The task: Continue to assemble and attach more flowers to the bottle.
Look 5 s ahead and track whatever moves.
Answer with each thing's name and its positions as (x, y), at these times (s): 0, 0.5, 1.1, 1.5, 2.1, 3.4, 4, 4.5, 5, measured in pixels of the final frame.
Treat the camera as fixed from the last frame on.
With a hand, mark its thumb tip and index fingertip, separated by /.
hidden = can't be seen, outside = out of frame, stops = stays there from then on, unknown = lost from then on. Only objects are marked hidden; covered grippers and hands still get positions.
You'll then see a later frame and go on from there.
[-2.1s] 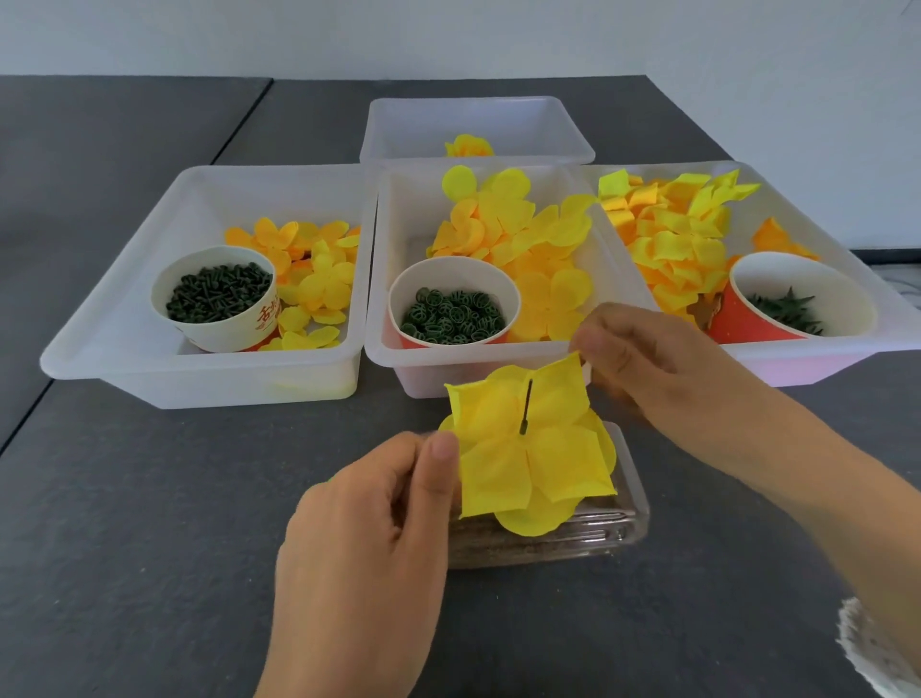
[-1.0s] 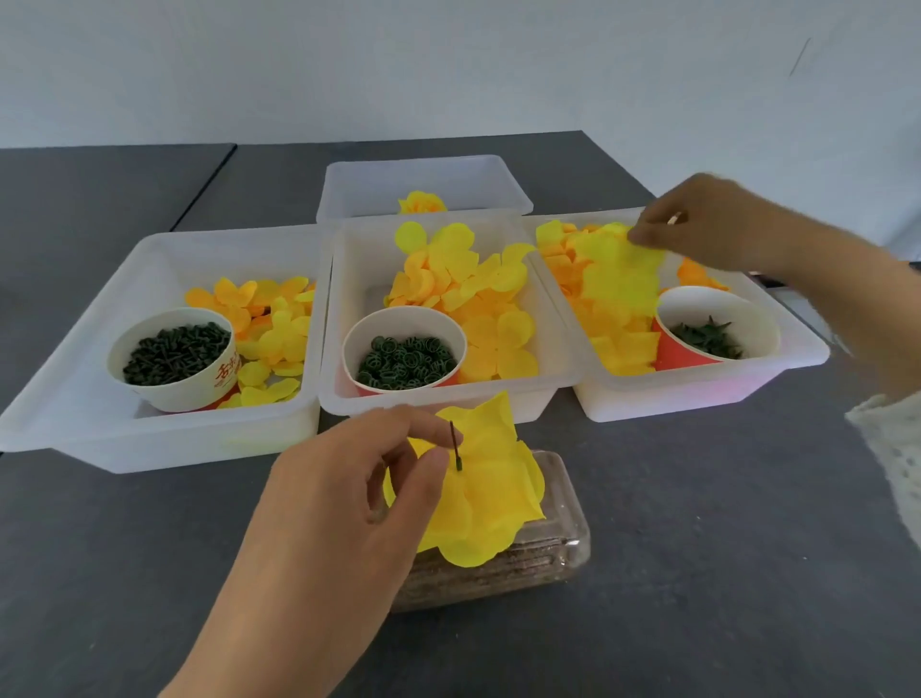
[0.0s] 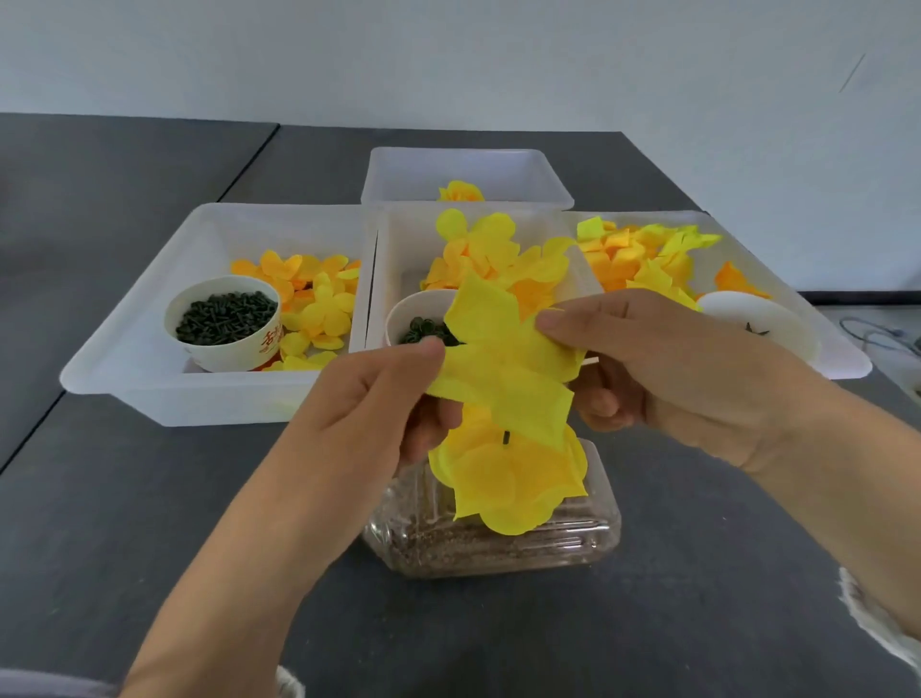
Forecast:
yellow four-petal fabric layer: (507, 357) (505, 396) (501, 384) (509, 395) (503, 433) (511, 441) (511, 441) (511, 441) hidden
yellow four-petal fabric layer: hidden hidden hidden hidden hidden hidden hidden (616, 156) (509, 371)
left hand: (442, 329)/(458, 437) (451, 390)/(434, 474) (425, 373)/(396, 444) (441, 391)/(414, 458) (456, 431)/(434, 491) (456, 376)/(445, 395) (522, 436)/(523, 426) (422, 280)/(484, 352) (480, 362)/(480, 333)
right hand: (537, 325)/(526, 374) (553, 351)/(586, 416) (579, 335)/(615, 405) (585, 345)/(591, 407) (561, 405)/(588, 457) (721, 255)/(706, 279) (651, 316)/(651, 309) (722, 154)/(704, 164) (581, 317)/(564, 289)

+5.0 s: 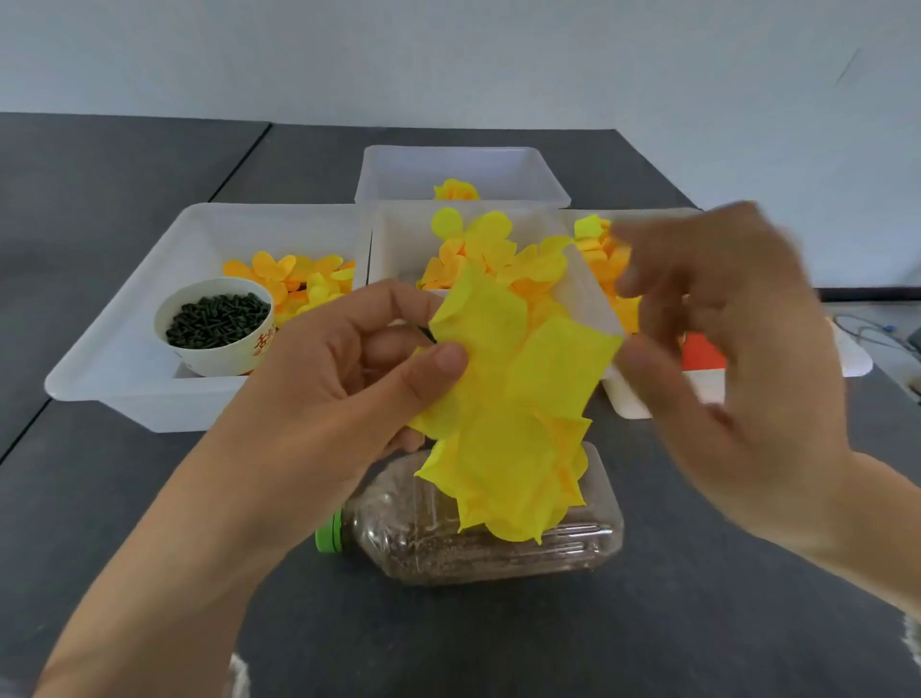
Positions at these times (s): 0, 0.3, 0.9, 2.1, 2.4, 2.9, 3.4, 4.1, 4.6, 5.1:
yellow four-petal fabric layer: (511, 377) (505, 380) (511, 404) (506, 404) (508, 417) (511, 405) (511, 427) (505, 441) (507, 451) (504, 452)
left hand: (481, 368)/(480, 337) (489, 362)/(497, 324) (466, 326)/(485, 319) (430, 365)/(470, 344) (438, 383)/(457, 354) (433, 363)/(452, 336) (440, 388)/(452, 353) (445, 400)/(458, 368) (448, 408)/(454, 375) (436, 393)/(446, 376)
right hand: (584, 320)/(567, 290) (551, 351)/(614, 438) (579, 383)/(612, 449) (566, 395)/(610, 466) (565, 403)/(609, 470) (574, 387)/(615, 456) (564, 417)/(596, 479) (565, 418)/(578, 485) (558, 454)/(602, 518) (564, 446)/(577, 517)

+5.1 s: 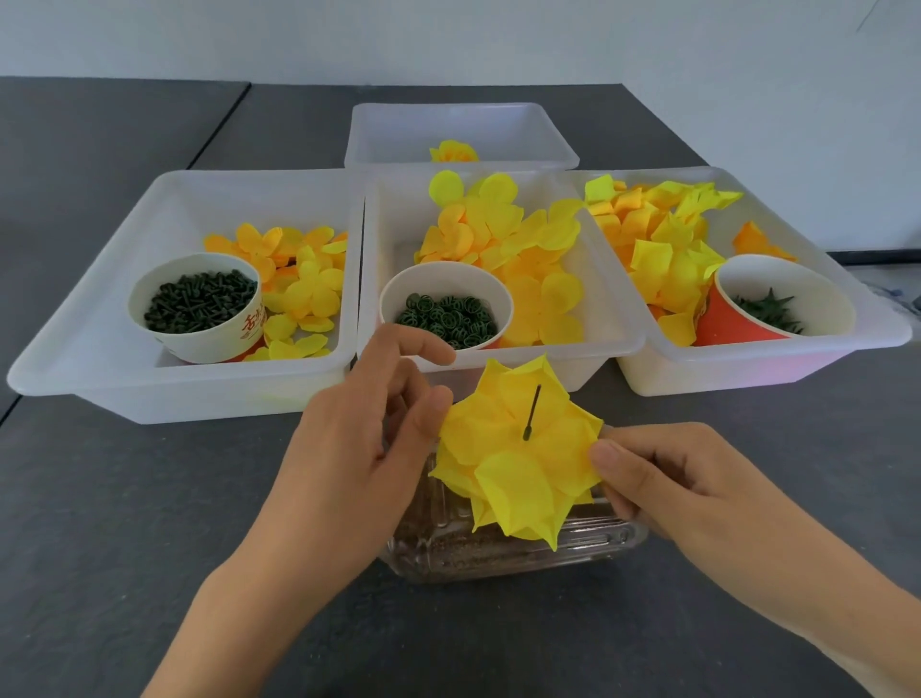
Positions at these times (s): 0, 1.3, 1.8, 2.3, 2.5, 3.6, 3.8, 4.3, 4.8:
yellow fabric rose: (518, 461) (546, 452) (546, 455) (545, 464) (545, 465) (540, 468) (539, 469) (537, 468) (524, 479)
yellow four-petal fabric layer: (525, 446) (547, 449) (547, 452) (547, 460) (546, 461) hidden hidden hidden hidden
green star-shaped calyx: hidden hidden hidden hidden hidden (520, 385) (527, 380) (531, 410) (516, 445)
left hand: (446, 380)/(457, 360) (552, 451)/(541, 427) (549, 448)/(547, 424) (541, 448)/(536, 432) (546, 448)/(537, 438) (541, 443)/(539, 431) (543, 445)/(540, 443) (544, 442)/(534, 426) (556, 497)/(522, 426)
right hand: (595, 439)/(607, 515) (742, 311)/(726, 312) (740, 315)/(722, 322) (732, 317)/(721, 317) (732, 320)/(728, 327) (543, 376)/(573, 414) (548, 373)/(594, 402) (533, 396)/(565, 416) (508, 448)/(525, 443)

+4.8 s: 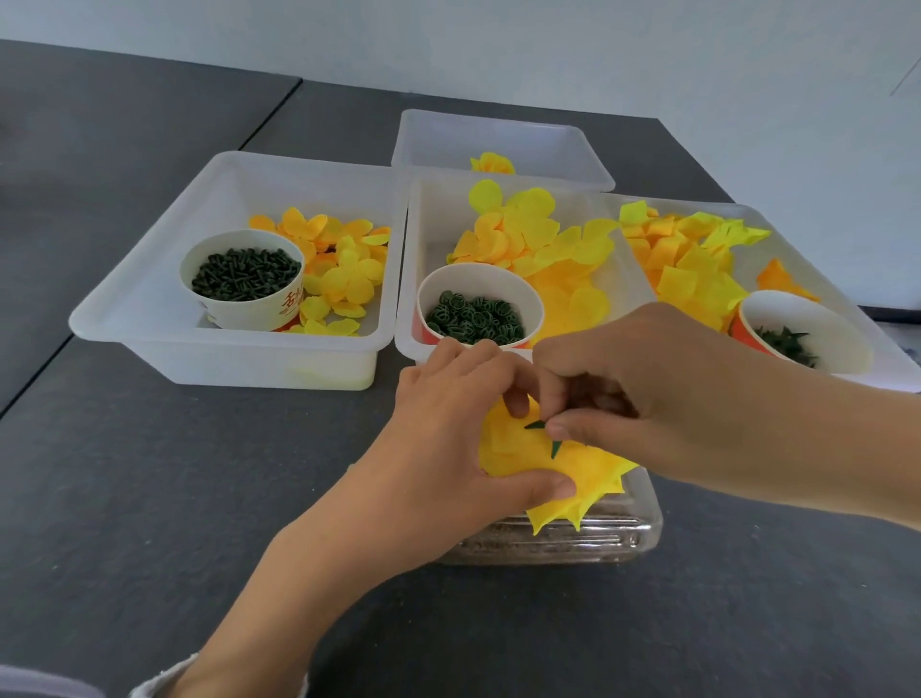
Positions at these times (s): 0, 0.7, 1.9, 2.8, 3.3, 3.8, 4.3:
yellow fabric rose: (558, 463) (541, 462) (635, 381) (508, 272) (624, 402) (759, 596) (843, 645)
green star-shaped calyx: (553, 432) (543, 450) (623, 335) hidden hidden hidden hidden
left hand: (584, 486)/(557, 416) (446, 355)/(458, 319) (626, 326)/(620, 326) (491, 312)/(494, 301) (406, 304)/(523, 285) (747, 611)/(730, 442) unknown
right hand: (543, 435)/(563, 430) (529, 447)/(549, 454) (591, 493)/(591, 466) (660, 227)/(622, 133) (798, 359)/(763, 287) outside/(824, 521) outside/(869, 549)

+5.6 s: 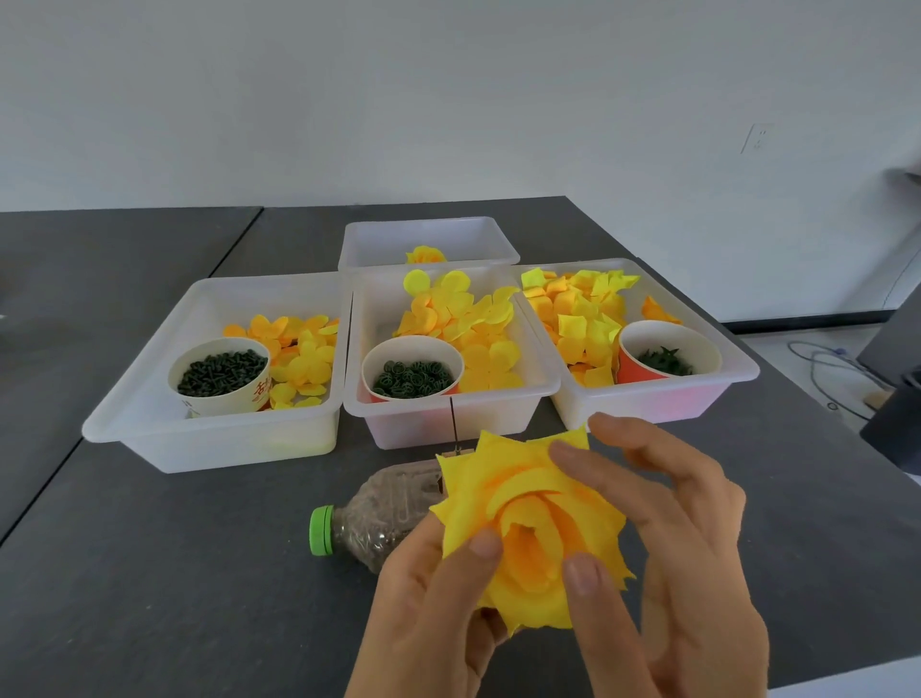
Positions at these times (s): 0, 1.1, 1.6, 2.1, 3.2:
yellow fabric rose: (530, 528) (512, 500) (523, 515) (525, 523) (482, 525)
left hand: outside/(532, 520) (537, 631)/(535, 495) unknown
right hand: (550, 525)/(548, 430) (587, 537)/(617, 446) (563, 486)/(564, 467) (557, 548)/(579, 436) (617, 514)/(604, 494)

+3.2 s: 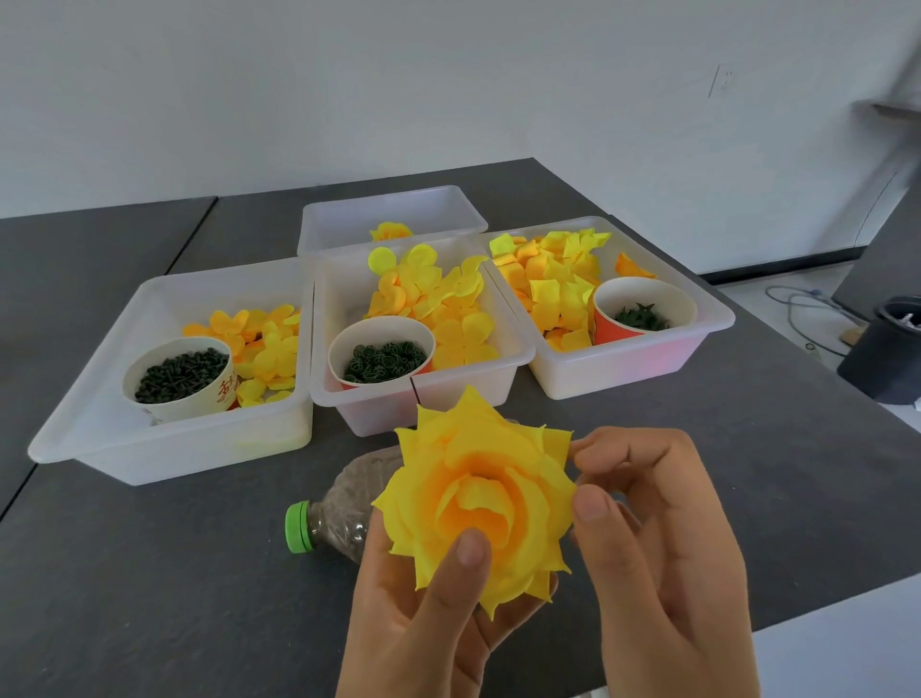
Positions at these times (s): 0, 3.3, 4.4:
yellow fabric rose: (475, 499) (428, 224) (428, 224)

